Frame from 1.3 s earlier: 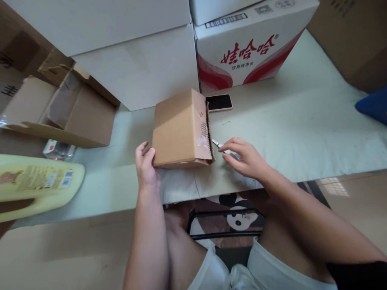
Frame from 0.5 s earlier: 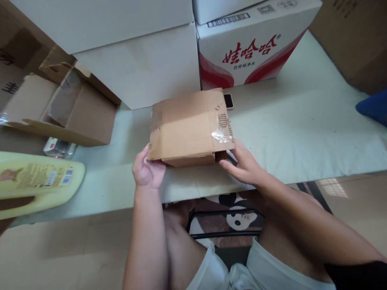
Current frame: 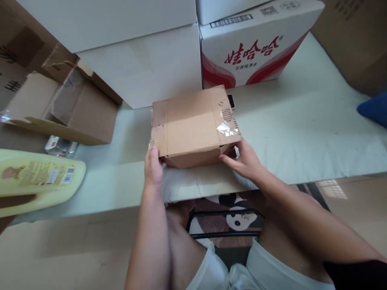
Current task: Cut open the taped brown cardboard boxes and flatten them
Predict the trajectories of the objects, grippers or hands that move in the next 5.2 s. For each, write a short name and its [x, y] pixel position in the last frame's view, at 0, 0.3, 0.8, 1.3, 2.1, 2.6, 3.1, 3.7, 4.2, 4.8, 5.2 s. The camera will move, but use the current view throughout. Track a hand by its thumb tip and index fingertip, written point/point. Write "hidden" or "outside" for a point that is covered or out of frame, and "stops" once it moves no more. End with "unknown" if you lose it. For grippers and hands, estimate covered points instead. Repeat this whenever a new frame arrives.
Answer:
brown cardboard box: [193, 127] [199, 130] [194, 146] [187, 151] [186, 142] [269, 108] [356, 5] hidden hidden hidden hidden
brown cardboard box: [67, 108] [67, 108] [67, 108] [67, 108] [67, 108] [67, 108] [67, 108] [67, 108] [67, 108] [146, 152] [184, 146]
left hand: [151, 145]/[162, 142] [160, 147]/[167, 150] unknown
right hand: [221, 155]/[223, 145] [233, 139]/[230, 146] [245, 139]/[241, 148] [244, 137]/[239, 143] [237, 140]/[236, 141] [288, 157]/[291, 156] [338, 79]/[350, 75] [233, 126]/[233, 123] [75, 156]/[48, 146] [162, 160]/[157, 133] [205, 149]/[214, 111]

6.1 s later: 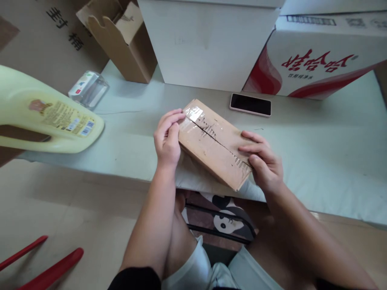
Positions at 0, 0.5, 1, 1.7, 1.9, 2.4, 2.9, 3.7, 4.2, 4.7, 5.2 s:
brown cardboard box: [215, 147] [213, 148] [213, 150] [200, 128] [203, 108] [223, 126] [195, 148] stops
right hand: [247, 156]/[237, 152] [249, 155]/[239, 152] [249, 156]/[239, 155] [239, 158]/[225, 146] [238, 162]/[237, 134] [254, 148]/[246, 135] [239, 162]/[227, 155] stops

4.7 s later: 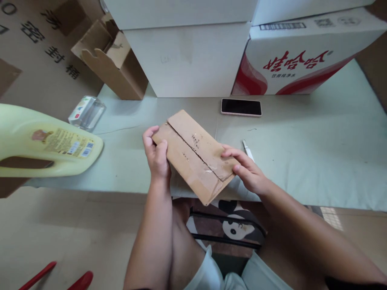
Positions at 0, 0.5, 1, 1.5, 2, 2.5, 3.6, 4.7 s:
white utility knife: [249, 151] [249, 151] [249, 151] [249, 151] [249, 151] [249, 151] [250, 155] [270, 155]
right hand: [231, 168]/[220, 159] [232, 168]/[220, 159] [231, 167]/[220, 159] [231, 168]/[220, 159] [231, 167]/[220, 159] [239, 159]/[221, 156] [243, 136]/[245, 141] [259, 157]/[247, 145]

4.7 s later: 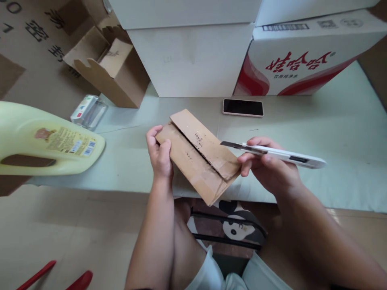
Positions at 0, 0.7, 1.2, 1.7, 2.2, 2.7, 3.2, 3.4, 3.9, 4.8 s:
white utility knife: [275, 154] [276, 164] [276, 165] [276, 165] [275, 167] [274, 167] [273, 167] [273, 167] [272, 168] [272, 188]
right hand: [263, 156]/[251, 144] [251, 164]/[241, 155] [249, 165]/[239, 156] [249, 165]/[238, 157] [248, 166]/[237, 159] [246, 167]/[235, 159] [245, 168]/[235, 159] [244, 167]/[234, 159] [243, 168]/[235, 159] [237, 177]/[229, 170]

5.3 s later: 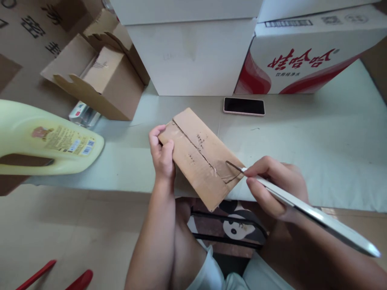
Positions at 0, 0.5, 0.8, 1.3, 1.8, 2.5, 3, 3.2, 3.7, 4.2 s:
brown cardboard box: [201, 158] [202, 159] [202, 159] [198, 158] [184, 158] [208, 151] stops
white utility knife: [296, 205] [306, 179] [310, 165] [286, 157] [255, 159] [257, 158] [257, 158] [254, 159] stops
left hand: [172, 139]/[164, 129] [172, 139]/[164, 129] [172, 139]/[164, 129] [166, 137]/[160, 129] [139, 139]/[139, 133] [178, 139]/[177, 137] [178, 138]/[174, 138] [176, 135]/[176, 139] [180, 135]/[182, 144] [171, 134]/[174, 139]

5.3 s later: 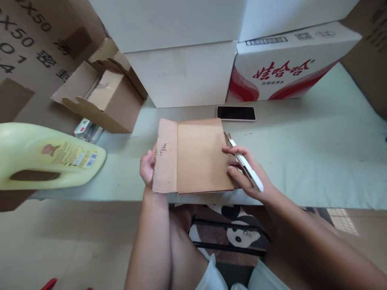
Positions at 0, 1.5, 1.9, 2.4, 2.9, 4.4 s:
brown cardboard box: [197, 156] [196, 157] [196, 157] [196, 157] [196, 157] [188, 150]
left hand: [152, 146]/[164, 147] [154, 147]/[163, 145] [155, 147]/[163, 145] [156, 147]/[164, 145] [158, 148]/[164, 144] [148, 146]/[155, 142]
right hand: [227, 169]/[227, 154] [228, 169]/[226, 155] [227, 170]/[225, 155] [227, 170]/[225, 155] [227, 169]/[225, 155] [221, 175]/[231, 160]

